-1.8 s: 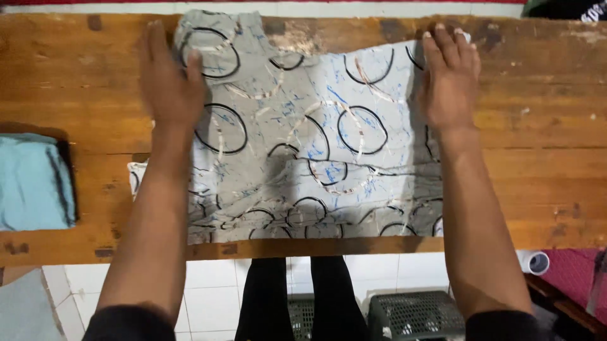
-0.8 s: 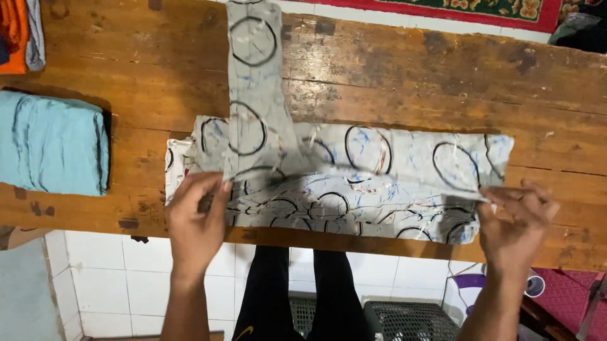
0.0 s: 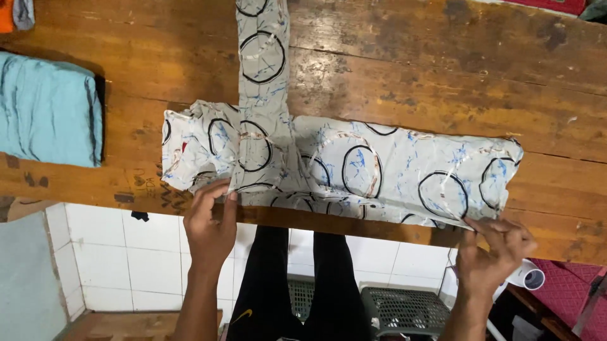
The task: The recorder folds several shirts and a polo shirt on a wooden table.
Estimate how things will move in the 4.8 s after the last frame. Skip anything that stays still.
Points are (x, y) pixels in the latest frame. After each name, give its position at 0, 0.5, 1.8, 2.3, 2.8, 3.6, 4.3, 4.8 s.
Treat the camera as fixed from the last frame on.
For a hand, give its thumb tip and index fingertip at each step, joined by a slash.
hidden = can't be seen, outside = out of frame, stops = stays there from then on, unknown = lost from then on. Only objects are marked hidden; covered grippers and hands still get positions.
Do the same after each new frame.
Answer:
grey shirt with circle pattern: (337, 169) (333, 166) (331, 161) (331, 162) (330, 163) (349, 166) (364, 153) (358, 149)
left hand: (233, 194)/(229, 187) (249, 179)/(230, 169) (221, 159)/(225, 146) (201, 120)/(217, 109) (236, 122)/(213, 82) (330, 164)/(320, 116) (337, 146)/(329, 99) (264, 99)/(245, 54)
right hand: (469, 232)/(467, 225) (453, 227)/(455, 210) (406, 184)/(426, 159) (410, 186)/(428, 162) (410, 190)/(429, 163) (458, 171)/(496, 147) (451, 152)/(478, 121) (448, 142)/(473, 111)

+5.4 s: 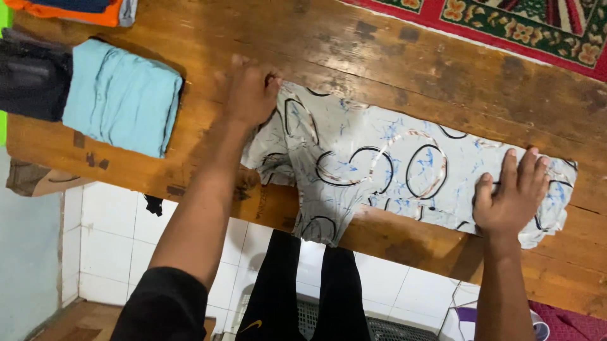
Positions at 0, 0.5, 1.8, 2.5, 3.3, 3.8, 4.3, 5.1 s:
grey shirt with circle pattern: (398, 166) (397, 164) (393, 160) (395, 160) (396, 153) stops
left hand: (280, 78)/(277, 78) (342, 138)/(329, 97) (301, 238)/(292, 221) (307, 248)/(319, 233) (324, 172)/(340, 145) (331, 154)/(335, 127) (340, 147)/(325, 125) (316, 120)/(326, 119)
right hand: (489, 177)/(510, 149) (490, 175)/(509, 148) (318, 261)/(325, 240) (351, 288)/(346, 278) (498, 257)/(517, 227) (502, 241)/(514, 225) (521, 259)/(524, 248) (539, 222)/(558, 221)

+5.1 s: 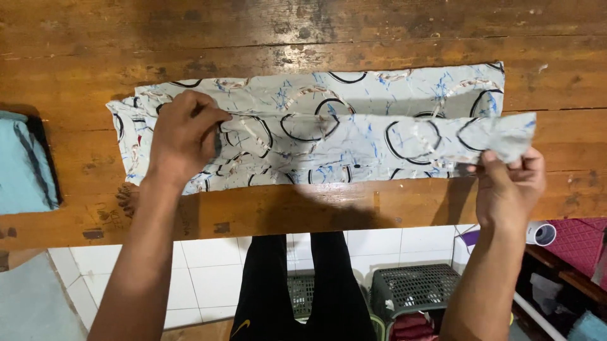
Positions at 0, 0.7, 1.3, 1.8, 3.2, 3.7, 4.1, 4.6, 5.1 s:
grey shirt with circle pattern: (313, 129) (317, 127) (303, 133) (308, 136) (312, 134) (310, 134) (306, 140) (303, 141) (313, 137)
left hand: (215, 123)/(224, 119) (334, 146)/(315, 86) (303, 169)/(312, 150) (308, 152)/(309, 133) (327, 129)/(313, 91) (327, 133)/(317, 89) (263, 117)/(228, 79) (206, 112)/(153, 65) (334, 152)/(320, 100)
right hand: (491, 152)/(511, 145) (364, 130)/(389, 94) (411, 169)/(415, 143) (442, 155)/(437, 134) (415, 107)/(439, 71) (381, 127)/(399, 91) (379, 129)/(396, 94) (380, 128)/(396, 92) (435, 128)/(456, 94)

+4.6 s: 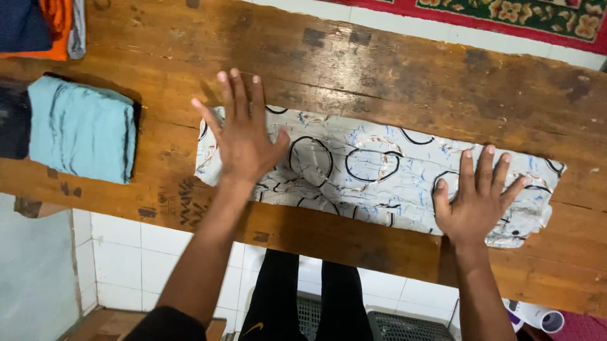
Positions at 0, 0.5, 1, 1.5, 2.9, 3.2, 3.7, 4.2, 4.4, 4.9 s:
grey shirt with circle pattern: (370, 172) (375, 170) (382, 170) (401, 175) (411, 170) (416, 173) (412, 172) (413, 171) (420, 172) (414, 175)
left hand: (288, 126)/(258, 76) (394, 189)/(396, 140) (401, 189)/(402, 145) (265, 178)/(240, 163) (339, 175)/(328, 132) (360, 180)/(348, 133) (362, 183)/(356, 140) (414, 149)/(416, 129) (414, 158)/(416, 130) (427, 188)/(435, 144)
right hand: (442, 178)/(466, 149) (492, 190)/(521, 163) (516, 203)/(524, 206) (496, 197)/(548, 182) (369, 223)/(366, 208) (433, 188)/(408, 153) (462, 179)/(452, 155) (417, 214)/(422, 218) (418, 205)/(426, 194) (504, 192)/(537, 190)

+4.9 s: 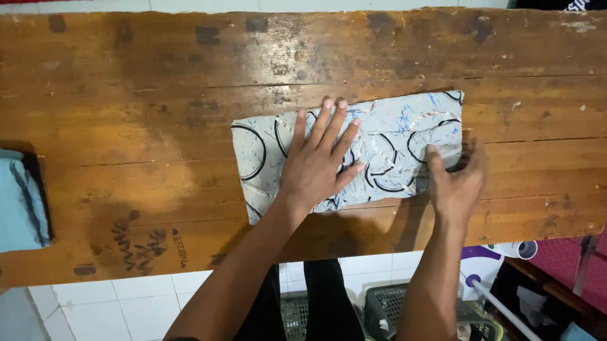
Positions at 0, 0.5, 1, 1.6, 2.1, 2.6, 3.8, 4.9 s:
grey shirt with circle pattern: (349, 154) (360, 152) (300, 157) (296, 160) (293, 161) (284, 167) (290, 171) (256, 288)
left hand: (362, 165)/(356, 120) (353, 185)/(350, 141) (270, 154)/(265, 136) (271, 155)/(260, 135) (224, 153)/(229, 140) (273, 185)/(256, 147) (286, 186)/(248, 142) (247, 269)/(243, 217)
right hand: (436, 147)/(465, 137) (449, 151)/(472, 146) (275, 200)/(270, 169) (313, 161)/(306, 134) (288, 176)/(290, 142) (294, 171)/(294, 134) (299, 168)/(305, 130) outside

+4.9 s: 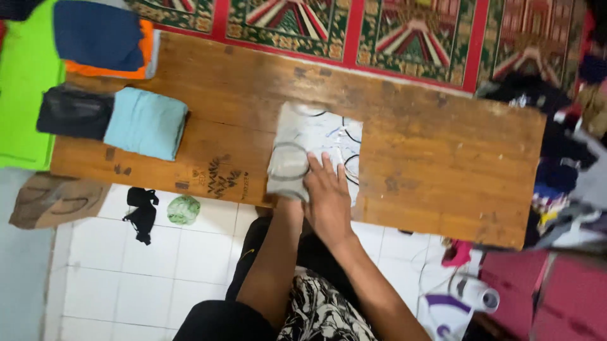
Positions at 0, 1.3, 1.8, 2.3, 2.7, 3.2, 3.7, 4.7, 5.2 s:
grey shirt with circle pattern: (315, 154) (68, 269) (16, 280) outside outside outside outside outside outside
left hand: (305, 160)/(305, 144) (38, 305)/(47, 283) outside/(1, 290) outside outside outside outside outside outside
right hand: (307, 199)/(311, 185) (77, 264)/(87, 240) outside/(17, 252) outside outside outside outside outside outside

